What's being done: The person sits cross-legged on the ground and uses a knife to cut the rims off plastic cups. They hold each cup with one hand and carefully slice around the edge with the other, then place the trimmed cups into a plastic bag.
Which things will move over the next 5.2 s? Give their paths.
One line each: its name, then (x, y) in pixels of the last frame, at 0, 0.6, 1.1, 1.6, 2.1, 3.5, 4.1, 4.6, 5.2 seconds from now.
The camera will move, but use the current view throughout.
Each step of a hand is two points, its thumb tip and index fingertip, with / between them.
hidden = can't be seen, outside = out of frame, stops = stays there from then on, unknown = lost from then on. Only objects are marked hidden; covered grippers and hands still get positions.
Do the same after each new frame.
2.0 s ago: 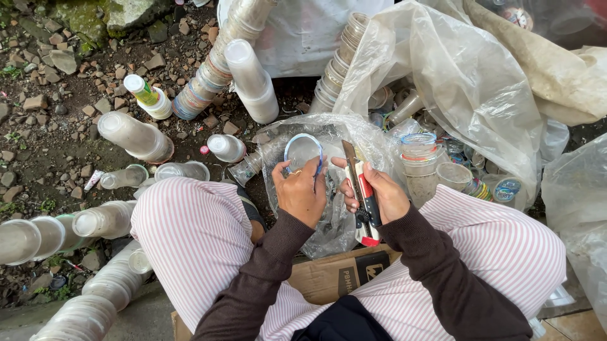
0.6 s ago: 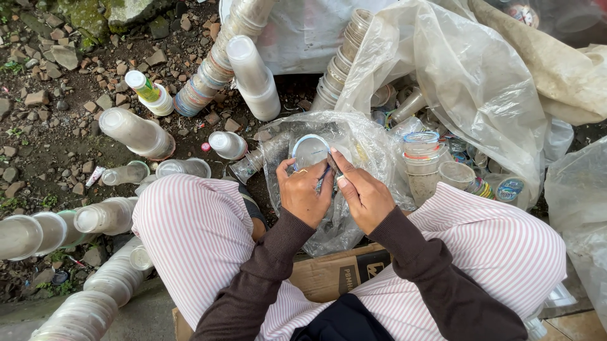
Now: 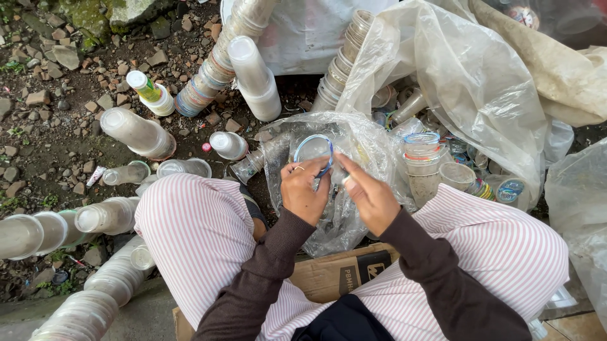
red and white utility knife: (346, 181) (339, 178) (370, 153) (376, 171) (397, 188) (343, 181) (343, 184) (347, 182) (348, 172)
clear plastic cup with blue rim: (314, 154) (314, 158) (326, 168) (338, 174) (353, 160) (321, 157) stops
left hand: (329, 169)/(331, 163) (327, 166)/(331, 162) (323, 164)/(327, 165) (305, 157)/(322, 163) (340, 179)/(345, 172) (329, 171)/(332, 178) (329, 171)/(335, 174) (332, 173)/(335, 170) (336, 175)/(339, 177)
right hand: (350, 178)/(341, 145) (344, 177)/(331, 151) (370, 150)/(364, 123) (346, 181)/(358, 159) (380, 151)/(378, 151) (343, 185)/(334, 162) (345, 186)/(337, 160) (346, 181)/(339, 153) (355, 161)/(343, 157)

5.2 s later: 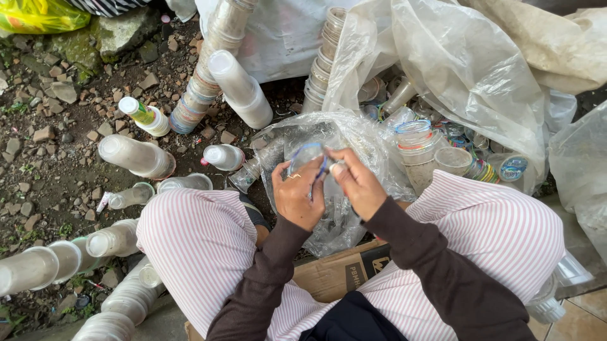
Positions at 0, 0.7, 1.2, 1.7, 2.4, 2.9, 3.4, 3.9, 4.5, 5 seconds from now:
red and white utility knife: (335, 169) (335, 180) (343, 177) (362, 173) (382, 174) (384, 167) (370, 168) (334, 183) (360, 155) (357, 165)
clear plastic cup with blue rim: (309, 158) (304, 161) (304, 155) (323, 162) (340, 176) (338, 161) (326, 164) (306, 159) (304, 165) (315, 161)
left hand: (323, 173)/(327, 175) (316, 170)/(321, 167) (322, 168)/(324, 164) (318, 172)/(306, 146) (347, 195)/(330, 147) (338, 179)/(314, 142) (329, 175)/(319, 161) (315, 171)/(301, 160) (314, 181)/(303, 172) (313, 170)/(278, 158)
right hand: (339, 157)/(329, 155) (336, 184)/(325, 163) (342, 171)/(332, 145) (345, 173)/(348, 170) (362, 160)/(362, 158) (361, 157)/(367, 162) (347, 163)/(353, 166) (330, 187)/(328, 170) (348, 159)/(349, 144) (337, 167)/(343, 167)

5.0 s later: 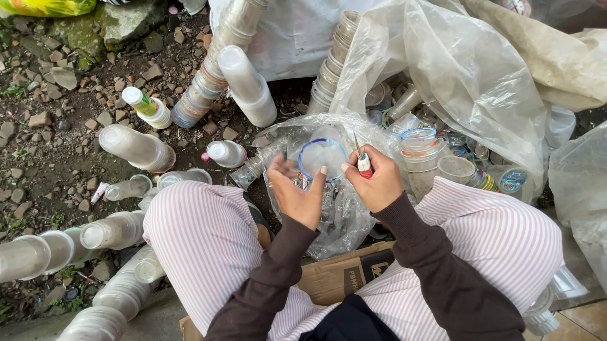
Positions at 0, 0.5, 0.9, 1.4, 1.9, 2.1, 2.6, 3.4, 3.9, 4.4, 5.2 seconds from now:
red and white utility knife: (365, 168) (362, 193) (342, 186) (344, 182) (339, 181) (336, 181) (337, 185) (342, 181) (360, 184) (356, 174) (346, 171)
clear plastic cup with blue rim: (322, 161) (317, 156) (303, 153) (311, 155) (306, 152) (308, 153) (312, 153) (309, 155) (318, 157) stops
left hand: (320, 170)/(285, 156) (334, 169)/(334, 169) (321, 170)/(322, 158) (325, 170)/(328, 163) (322, 169)/(324, 175) (323, 171)/(321, 178) (327, 175)/(327, 181) (328, 176)/(328, 178) (337, 174)/(334, 179) (328, 174)/(333, 155) (332, 171)/(330, 164)
right hand: (345, 169)/(351, 169) (348, 172)/(349, 159) (335, 192)/(336, 172) (339, 185)/(335, 154) (342, 186)/(333, 151) (339, 184)/(330, 148) (336, 185)/(323, 147) (340, 180)/(329, 148) (355, 161)/(342, 143) (355, 165)/(344, 157) (346, 172)/(336, 146)

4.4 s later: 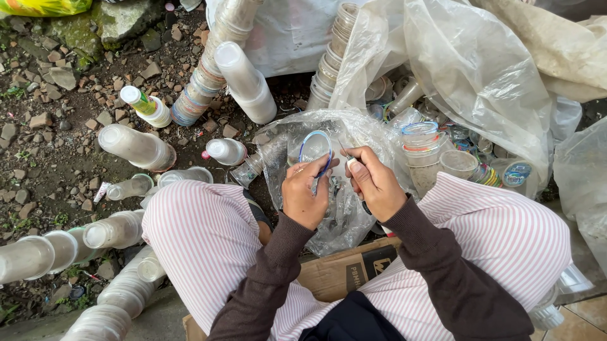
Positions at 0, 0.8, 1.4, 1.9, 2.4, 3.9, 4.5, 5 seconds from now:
red and white utility knife: (355, 171) (344, 169) (339, 182) (335, 174) (337, 177) (340, 174) (369, 165) (377, 165)
clear plastic cup with blue rim: (316, 152) (317, 151) (304, 150) (308, 155) (309, 155) (310, 152) (327, 155) (337, 157)
left hand: (327, 172)/(331, 153) (331, 168)/(328, 162) (322, 167)/(320, 164) (325, 173)/(320, 170) (323, 169)/(319, 158) (322, 172)/(319, 162) (344, 180)/(345, 177) (317, 160)/(312, 151)
right hand: (353, 163)/(343, 155) (344, 170)/(333, 144) (335, 186)/(327, 151) (332, 173)/(322, 149) (332, 181)/(322, 147) (335, 177)/(329, 152) (345, 162)/(355, 151) (359, 159)/(363, 152)

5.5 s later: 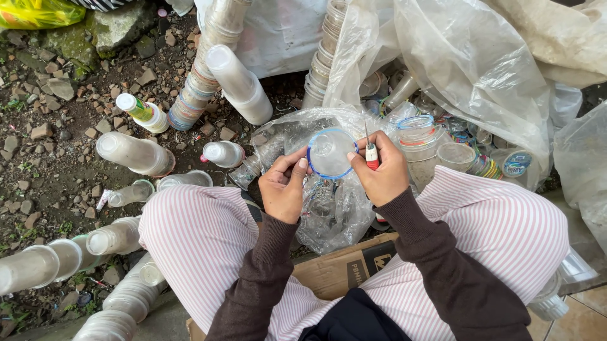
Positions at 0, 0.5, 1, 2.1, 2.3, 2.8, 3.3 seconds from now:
red and white utility knife: (373, 161) (367, 175) (379, 180) (334, 178) (332, 175) (337, 177) (330, 176)
clear plastic cup with blue rim: (331, 153) (326, 162) (337, 195) (302, 153) (304, 154) (299, 151) (298, 151)
left hand: (306, 160)/(306, 147) (332, 168)/(319, 143) (325, 174)/(328, 172) (304, 164)/(311, 170) (308, 168)/(312, 175) (308, 162)/(310, 168) (308, 163)/(308, 171)
right hand: (353, 155)/(359, 149) (348, 163)/(349, 159) (358, 153)/(364, 139) (326, 181)/(326, 158) (323, 177)/(326, 156) (331, 179)/(328, 158) (325, 176)/(321, 150)

